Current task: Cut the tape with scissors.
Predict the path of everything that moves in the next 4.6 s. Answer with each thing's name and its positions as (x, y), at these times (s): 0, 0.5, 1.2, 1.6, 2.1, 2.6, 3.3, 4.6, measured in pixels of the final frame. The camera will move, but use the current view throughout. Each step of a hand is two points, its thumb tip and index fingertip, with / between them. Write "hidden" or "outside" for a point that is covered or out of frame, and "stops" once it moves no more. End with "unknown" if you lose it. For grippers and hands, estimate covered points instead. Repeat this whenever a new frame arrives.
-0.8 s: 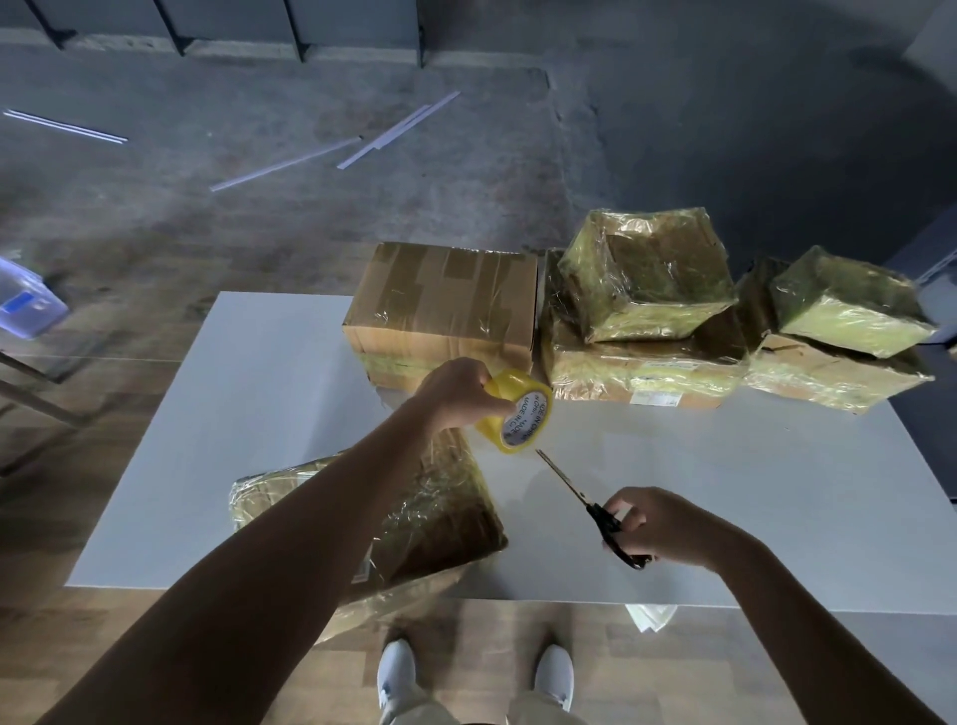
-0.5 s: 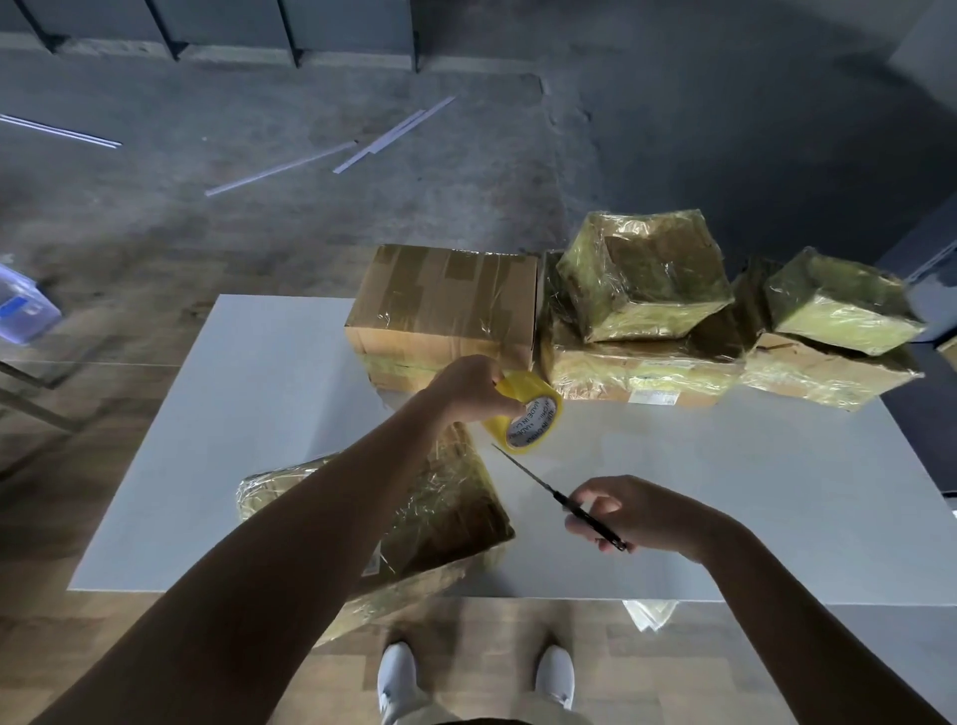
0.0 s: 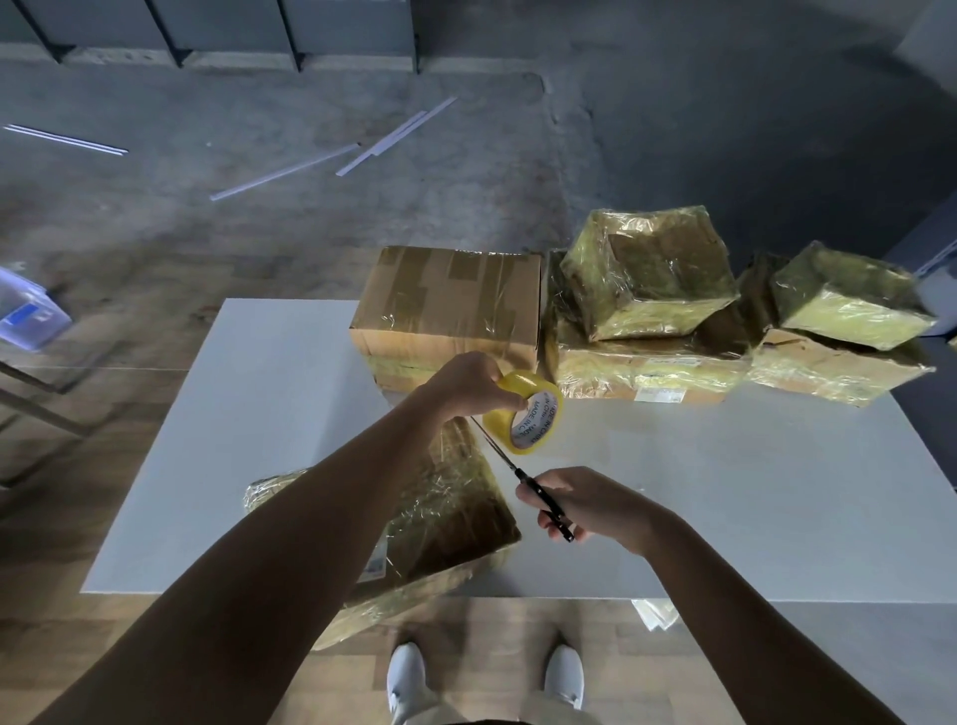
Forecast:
yellow tape roll: (525, 413) (525, 411) (538, 375) (542, 369) (555, 392) (581, 402) (598, 442) (586, 440)
black-handled scissors: (523, 478) (513, 464) (520, 475) (543, 471) (552, 486) stops
tape-wrapped box with white label: (411, 526) (411, 526) (411, 526) (411, 526) (411, 526) (411, 526) (411, 526) (368, 535)
left hand: (523, 406)/(489, 401) (523, 404)/(489, 403) (534, 361)/(503, 372) (531, 359)/(505, 369) (548, 377)/(520, 385) (559, 378)/(532, 398) (534, 368)/(529, 376) (361, 457)/(331, 478)
right hand: (515, 484)/(520, 505) (498, 465)/(500, 484) (512, 499)/(516, 505) (530, 489)/(549, 504) (560, 510)/(578, 493) (610, 439)/(586, 444) (609, 462)/(604, 481) (460, 436)/(460, 410)

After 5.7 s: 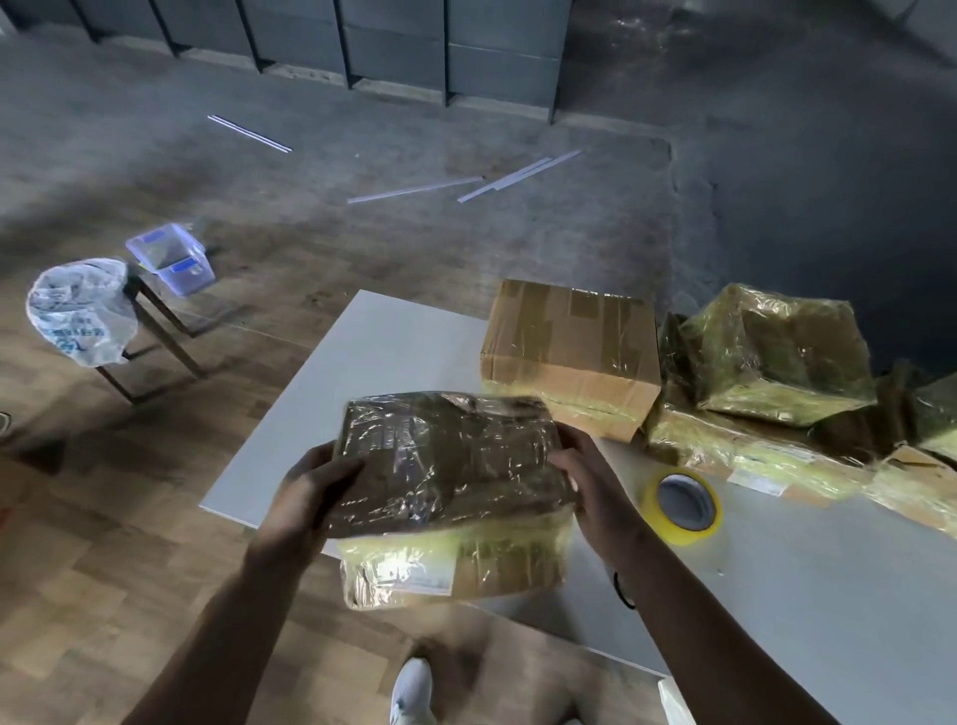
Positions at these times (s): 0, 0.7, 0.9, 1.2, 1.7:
tape-wrapped box with white label: (453, 493) (472, 333) (529, 267) (586, 249) (589, 265)
left hand: (360, 462)/(369, 452) (360, 302)/(380, 281) (430, 234)/(440, 218) (506, 221)/(510, 202) (520, 252)/(512, 234)
right hand: (545, 452)/(534, 430) (605, 296)/(591, 281) (669, 225)/(647, 224) (706, 232)/(699, 222) (667, 251)/(682, 244)

